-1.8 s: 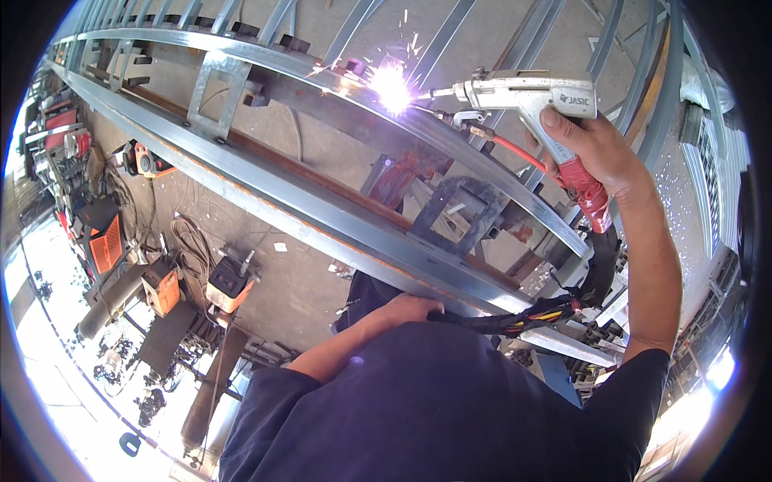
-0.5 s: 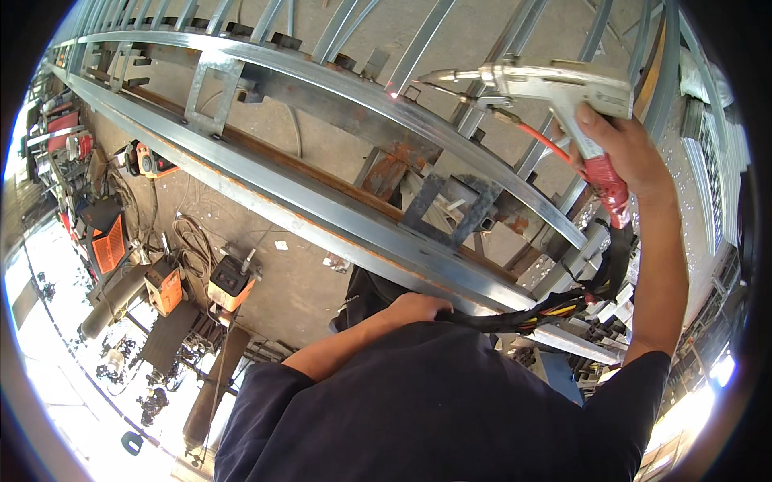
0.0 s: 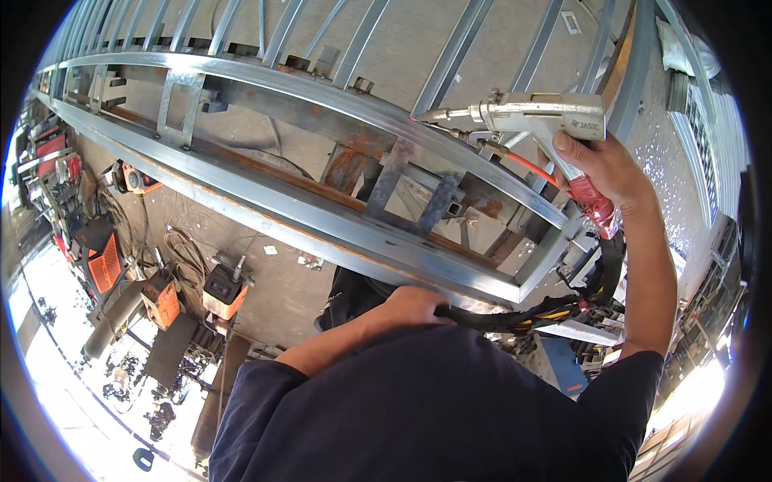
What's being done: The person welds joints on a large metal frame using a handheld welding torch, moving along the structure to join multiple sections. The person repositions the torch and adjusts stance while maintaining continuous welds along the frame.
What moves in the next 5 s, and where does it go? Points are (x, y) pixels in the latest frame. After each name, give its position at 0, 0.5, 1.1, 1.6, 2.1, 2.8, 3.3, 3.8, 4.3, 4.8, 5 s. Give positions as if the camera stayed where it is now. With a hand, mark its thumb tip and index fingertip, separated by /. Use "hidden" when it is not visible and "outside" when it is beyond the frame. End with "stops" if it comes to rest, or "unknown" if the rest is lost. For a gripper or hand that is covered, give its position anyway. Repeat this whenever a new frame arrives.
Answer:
silver welding torch with red grip: (549, 124) (542, 126) (546, 125) (547, 125) (549, 129) (553, 133) (569, 128) (547, 128) (546, 129) (546, 131) (576, 138)
right hand: (555, 138)/(546, 132) (550, 141)/(535, 134) (550, 137)/(541, 136) (551, 135)/(540, 131) (551, 139)/(540, 132) (555, 147)/(544, 137) (576, 143)/(563, 141) (550, 147)/(537, 134) (548, 148)/(536, 138) (548, 149)/(539, 134) (583, 160)/(573, 139)

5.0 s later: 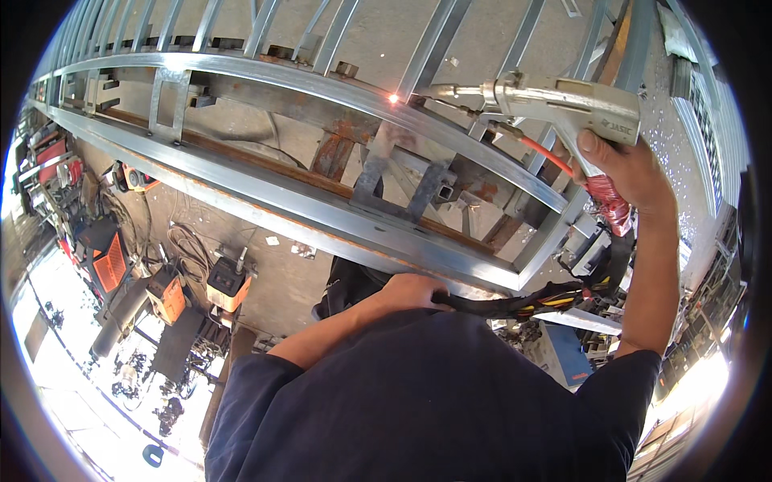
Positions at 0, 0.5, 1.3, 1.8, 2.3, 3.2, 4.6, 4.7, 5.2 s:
silver welding torch with red grip: (572, 116) (587, 151) (588, 150) (589, 153) (592, 157) (616, 187) (616, 189) (626, 190) (667, 244)
black wrapped torch cable: (521, 307) (544, 327) (544, 324) (545, 323) (545, 324) (563, 334) (563, 329) (562, 329) (529, 327)
left hand: (451, 312)/(442, 297) (478, 329)/(468, 314) (481, 326)/(468, 309) (483, 326)/(469, 310) (483, 326)/(470, 310) (509, 338)/(494, 325) (511, 335)/(493, 317) (511, 336)/(492, 318) (468, 333)/(451, 308)
right hand: (579, 138)/(569, 118) (594, 169)/(586, 155) (591, 169)/(577, 156) (596, 174)/(581, 158) (597, 177)/(584, 160) (620, 205)/(610, 186) (621, 206)/(612, 190) (630, 209)/(616, 193) (652, 266)/(649, 244)

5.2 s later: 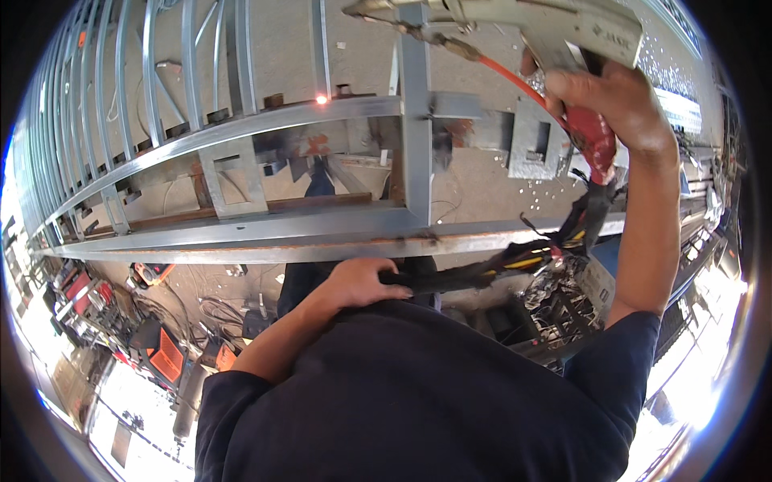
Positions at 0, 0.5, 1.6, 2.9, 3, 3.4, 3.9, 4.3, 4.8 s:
silver welding torch with red grip: (557, 36) (622, 175) (444, 21) (434, 46) stops
black wrapped torch cable: (497, 265) (485, 303) (536, 233) (535, 202) stops
left hand: (408, 297)/(392, 276) (396, 326)/(383, 303) (449, 254)/(433, 268) (457, 243)/(443, 257) stops
right hand: (549, 82)/(539, 62) (627, 199)/(594, 173) (454, 21)/(433, 21) (459, 70)/(440, 52) (459, 73)/(441, 55) (460, 75)/(437, 49) (459, 78)/(439, 55) (458, 76)/(435, 51) (455, 79)/(425, 48)

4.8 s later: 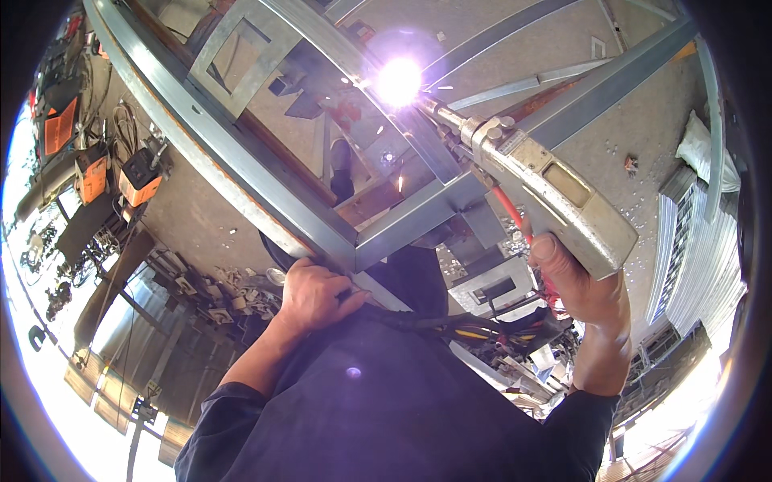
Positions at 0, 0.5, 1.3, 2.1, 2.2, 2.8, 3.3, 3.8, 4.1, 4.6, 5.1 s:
silver welding torch with red grip: (546, 201) (551, 208) (549, 210) (547, 214) (547, 214) (547, 213) (626, 260) (537, 419) (430, 469) outside (348, 273)
black wrapped torch cable: (449, 324) (448, 326) (448, 325) (446, 326) (446, 326) (447, 327) (447, 323) (362, 364) (326, 341) (273, 292) (242, 318)
left hand: (363, 296)/(343, 294) (363, 294)/(341, 295) (363, 295)/(340, 295) (363, 293)/(340, 295) (362, 293)/(339, 295) (362, 293)/(338, 293) (363, 283)/(339, 280) (314, 291)/(296, 277) (275, 262)/(264, 248) (213, 200)/(215, 188) (185, 72)/(188, 50)
right hand: (529, 246)/(538, 184) (533, 251)/(539, 202) (530, 254)/(540, 195) (531, 256)/(535, 207) (532, 255)/(535, 208) (531, 255)/(537, 206) (611, 312)/(618, 257) (505, 458)/(531, 402) outside/(429, 439) outside/(388, 464) (312, 264)/(382, 281)

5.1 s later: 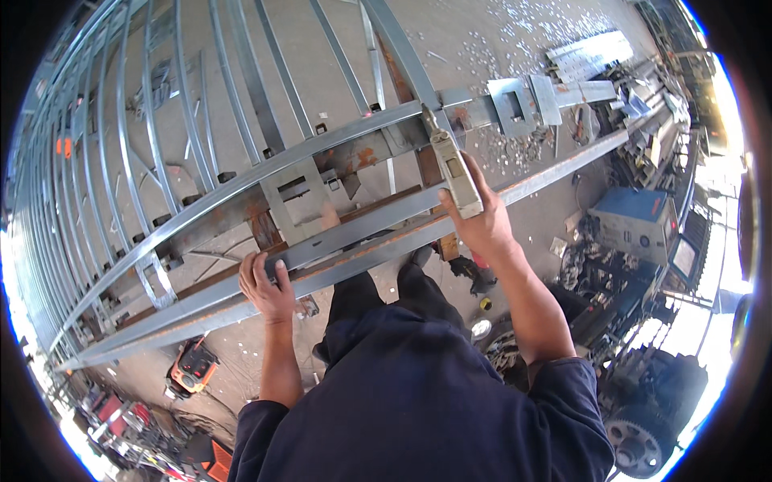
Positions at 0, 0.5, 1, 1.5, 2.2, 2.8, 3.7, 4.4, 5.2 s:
silver welding torch with red grip: (454, 171) (433, 170) (435, 168) (428, 165) (430, 164) (431, 166) (434, 172) stops
black wrapped torch cable: (468, 271) (436, 260) (424, 257) (418, 260) stops
right hand: (443, 195)/(463, 151) (421, 192)/(444, 154) (417, 188)/(444, 147) (411, 184)/(440, 145) (411, 180)/(439, 147) (410, 180)/(440, 149) (415, 188)/(442, 151) stops

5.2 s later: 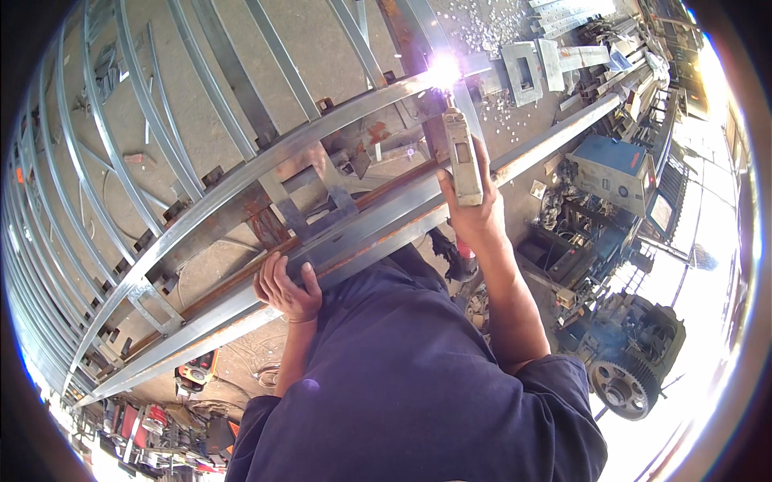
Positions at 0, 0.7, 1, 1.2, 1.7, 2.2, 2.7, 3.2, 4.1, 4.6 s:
silver welding torch with red grip: (463, 158) (463, 159) (464, 161) (464, 161) (465, 162) (523, 179) (535, 133) (525, 126) (519, 131) (521, 132)
black wrapped torch cable: (448, 248) (447, 249) (447, 249) (447, 250) (447, 251) (463, 252) (519, 236) (523, 220) (509, 225) (508, 228)
right hand: (441, 175)/(475, 136) (442, 177)/(476, 138) (444, 179)/(474, 139) (442, 179)/(476, 140) (442, 181)/(476, 142) (501, 198)/(513, 172) (530, 143)/(518, 128) (514, 138)/(506, 131) (507, 143)/(504, 138) (509, 148)/(503, 139)

